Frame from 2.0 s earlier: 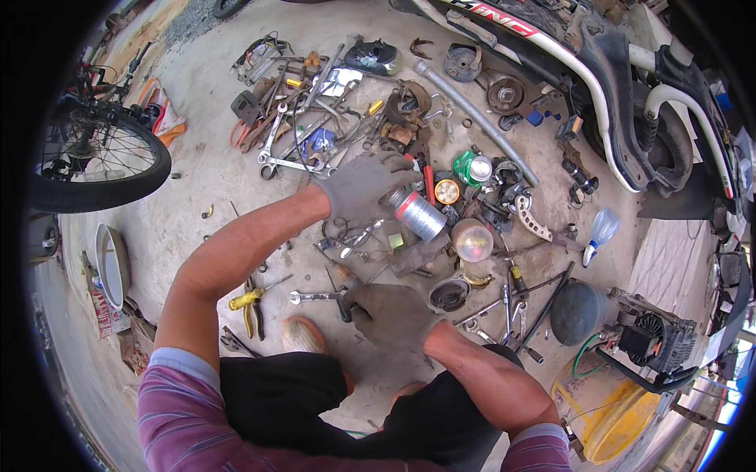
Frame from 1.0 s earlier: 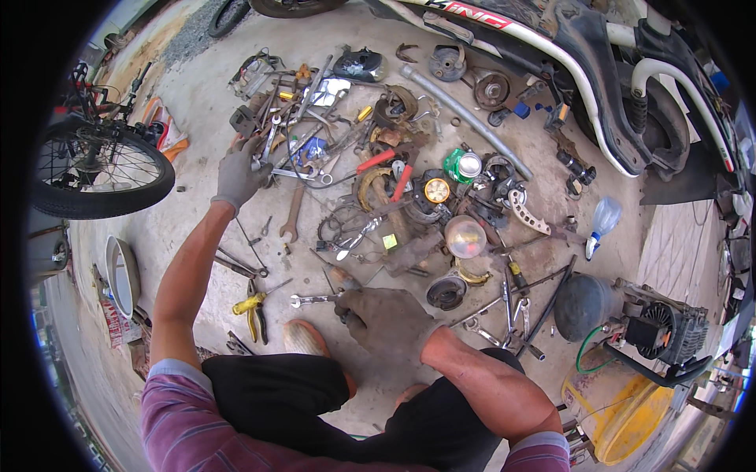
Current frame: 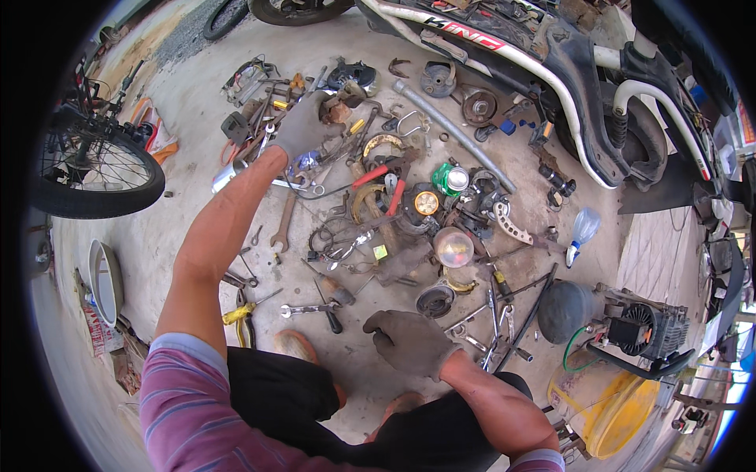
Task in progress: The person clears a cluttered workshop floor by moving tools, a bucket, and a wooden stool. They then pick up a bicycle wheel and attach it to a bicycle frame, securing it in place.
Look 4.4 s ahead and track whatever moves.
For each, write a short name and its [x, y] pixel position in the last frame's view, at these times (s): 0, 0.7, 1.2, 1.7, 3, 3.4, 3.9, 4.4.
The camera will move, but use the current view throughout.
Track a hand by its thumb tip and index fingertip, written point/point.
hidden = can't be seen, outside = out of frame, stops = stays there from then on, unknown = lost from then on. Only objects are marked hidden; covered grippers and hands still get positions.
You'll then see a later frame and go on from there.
rusty round metal part: [339, 109] [247, 159] stops
red-handled snips: [391, 178] [390, 178] [391, 143] [360, 113] [398, 109] stops
crushed green can: [450, 179] [450, 179] [450, 179] [450, 179] [451, 177] [470, 171] [531, 158] [531, 158]
clear round plastic container: [454, 247] [454, 247] [454, 247] [454, 247] [454, 247] [454, 247] [454, 247] [479, 277]
left hand: [338, 128]/[327, 101] [361, 180]/[355, 162] [364, 143]/[356, 144] [327, 123]/[327, 130] [448, 181]/[441, 156] [477, 163]/[470, 146] [462, 237]/[462, 216] [469, 290]/[484, 257]
right hand: [380, 337]/[373, 326] [376, 343]/[369, 333] [379, 351]/[369, 336] [383, 350]/[372, 336] [353, 354]/[351, 348] [353, 353]/[341, 345] [347, 352]/[342, 345] [357, 360]/[342, 351]

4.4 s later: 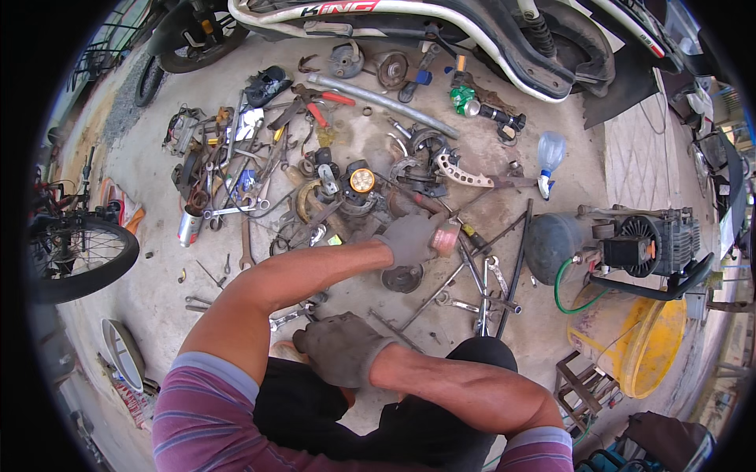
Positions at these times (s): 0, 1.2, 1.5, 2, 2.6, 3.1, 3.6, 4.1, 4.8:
clear round plastic container: [443, 237] [496, 242] stops
wooden-handled sledgehammer: [338, 232] [338, 232] [338, 227] [338, 217] [337, 206] [220, 205] [180, 319] [180, 361] [198, 382]
left hand: [437, 254]/[444, 216] [337, 132]/[328, 125] [370, 243]/[366, 211] [382, 240]/[373, 216] [370, 221]/[362, 186] [287, 219]/[273, 176] [209, 326]/[188, 307] [198, 367]/[183, 356] [210, 393]/[199, 387]
right hand: [324, 354]/[313, 348] [336, 349]/[330, 341] [333, 347]/[330, 341] [326, 343]/[326, 339] [329, 356]/[313, 341] [316, 360]/[319, 357] [303, 395]/[304, 392] [303, 389]/[304, 386] [311, 383]/[311, 383]

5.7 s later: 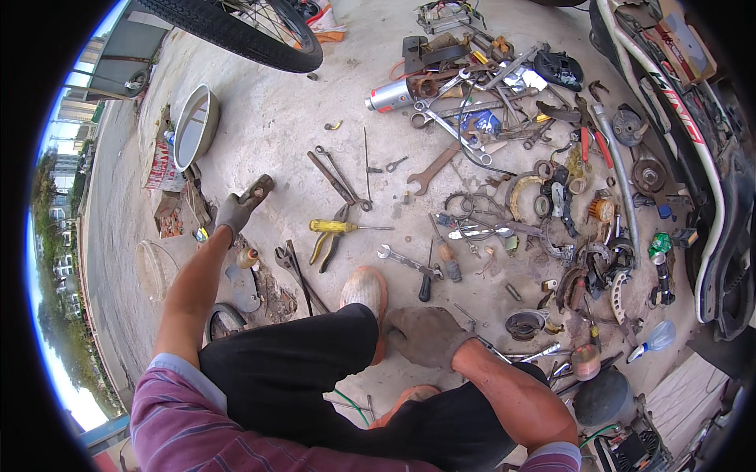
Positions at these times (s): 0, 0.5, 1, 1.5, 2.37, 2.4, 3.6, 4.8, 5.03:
wooden-handled sledgehammer: [250, 197] [267, 208] [273, 220] stops
clear plastic packet with label: [524, 79] [524, 79] [524, 79] [524, 79] [524, 79] [524, 79] [524, 92] [591, 88] hidden
left hand: [257, 200]/[240, 206] [276, 216]/[272, 228] [369, 145]/[368, 141] [469, 102]/[470, 96] [458, 101]/[460, 96] [457, 100]/[460, 95] [528, 81]/[525, 75] [593, 70]/[600, 63] unknown
right hand: [396, 335]/[392, 330] [398, 330]/[394, 325] [400, 328]/[397, 322] [425, 328]/[421, 319] [461, 323]/[460, 316] [466, 319]/[464, 312] [508, 272]/[513, 275] stops

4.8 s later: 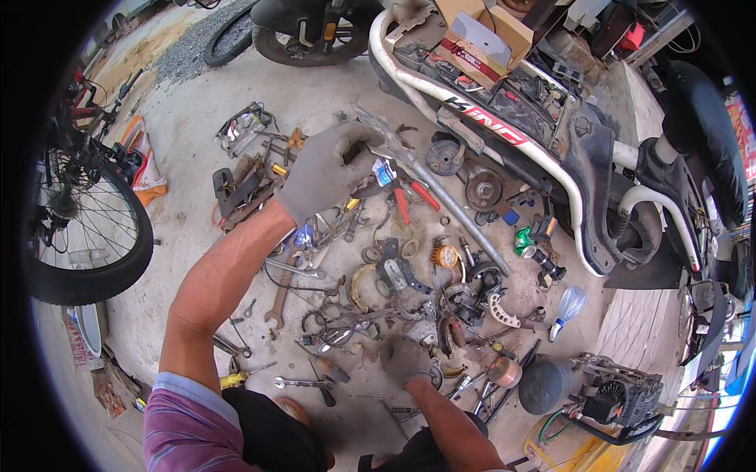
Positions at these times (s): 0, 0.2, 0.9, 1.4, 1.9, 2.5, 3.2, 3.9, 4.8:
clear plastic packet with label: [382, 159] [510, 26] [520, 37] hidden hidden hidden hidden hidden hidden
yellow screwdriver: [236, 378] [236, 378] [236, 378] [236, 378] [236, 378] [227, 373] [228, 370] [211, 330] [213, 332]
yellow and black pliers: [237, 393] [237, 393] [237, 393] [237, 393] [237, 393] [236, 369] [241, 367] [228, 334] [245, 321]
flat rusty metal file: [212, 337] [212, 337] [212, 337] [212, 337] [212, 337] [212, 337] [212, 337] [196, 336] [202, 330]
dark offset ring wrench: [197, 352] [197, 352] [197, 352] [197, 352] [197, 352] [197, 352] [197, 352] [212, 314] [220, 278]
left hand: [368, 155]/[375, 139] [498, 9]/outside [339, 279]/[345, 267] [227, 352]/[227, 338] [227, 374]/[223, 365] [249, 388]/[225, 365] [249, 388]/[220, 365] [232, 349]/[212, 332] [196, 381]/[186, 377]
right hand: [387, 348]/[394, 346] [385, 345]/[393, 345] [385, 345]/[392, 344] [395, 339]/[400, 336] [402, 334]/[407, 328] [406, 333]/[410, 328] [403, 335]/[408, 330] [402, 335]/[406, 330] [397, 340]/[405, 335]

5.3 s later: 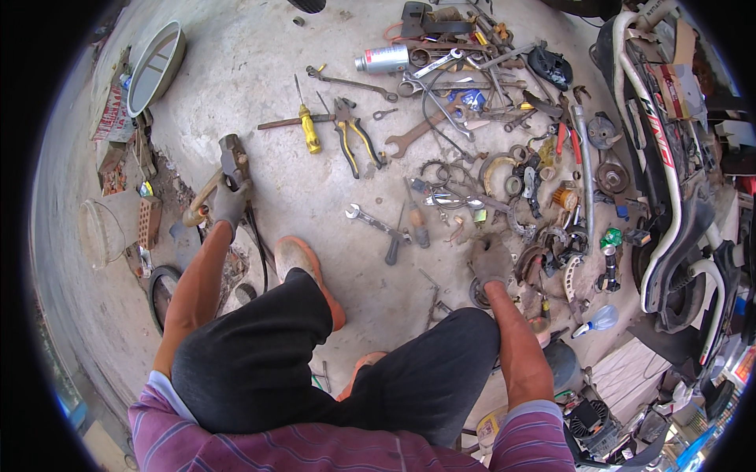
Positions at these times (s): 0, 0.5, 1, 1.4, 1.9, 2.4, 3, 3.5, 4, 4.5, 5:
large adjustable wrench: [252, 232] [252, 232] [252, 232] [259, 242] [259, 244] [250, 252] [254, 257] [262, 275] stops
left hand: [248, 181]/[228, 173] [245, 183]/[229, 172] [249, 202]/[225, 194] [253, 212]/[232, 200] [248, 216]/[237, 202] [236, 222]/[237, 210] [242, 219]/[243, 212] [253, 230]/[248, 225] [271, 290]/[268, 284] [284, 360]/[282, 355] [267, 406]/[266, 404]
right hand: [480, 241]/[484, 242] [481, 241]/[485, 242] [480, 242]/[485, 243] [480, 241]/[486, 242] [481, 242]/[487, 241] [483, 241]/[486, 240] [483, 241]/[487, 241] [488, 239]/[492, 235] [487, 230]/[496, 230] [485, 225]/[494, 224] [494, 222]/[501, 220]

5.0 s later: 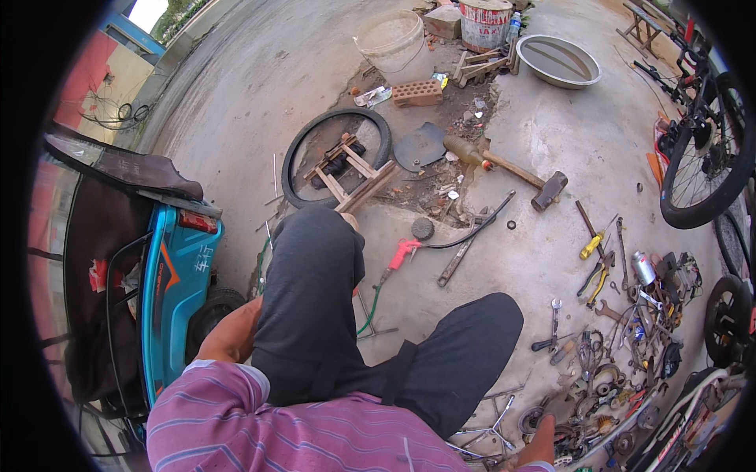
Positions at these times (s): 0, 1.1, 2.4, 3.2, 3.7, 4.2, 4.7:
wooden folding stool: [350, 173] [353, 178] [431, 151] stops
black bicycle tire: [337, 159] [337, 159] [338, 163] [280, 74] [238, 99] [306, 18] [339, 28]
left hand: [301, 279]/[298, 275] [360, 220]/[341, 197] [349, 210]/[345, 198] [222, 75]/[223, 90] [220, 72]/[220, 88] [287, 5]/[281, 12] [306, 85]/[307, 90]
right hand: [566, 393]/[566, 398] [512, 269]/[509, 271] [512, 273]/[510, 275] [340, 193]/[342, 199] [291, 108]/[287, 110] [321, 80]/[318, 83] [295, 99]/[294, 101]

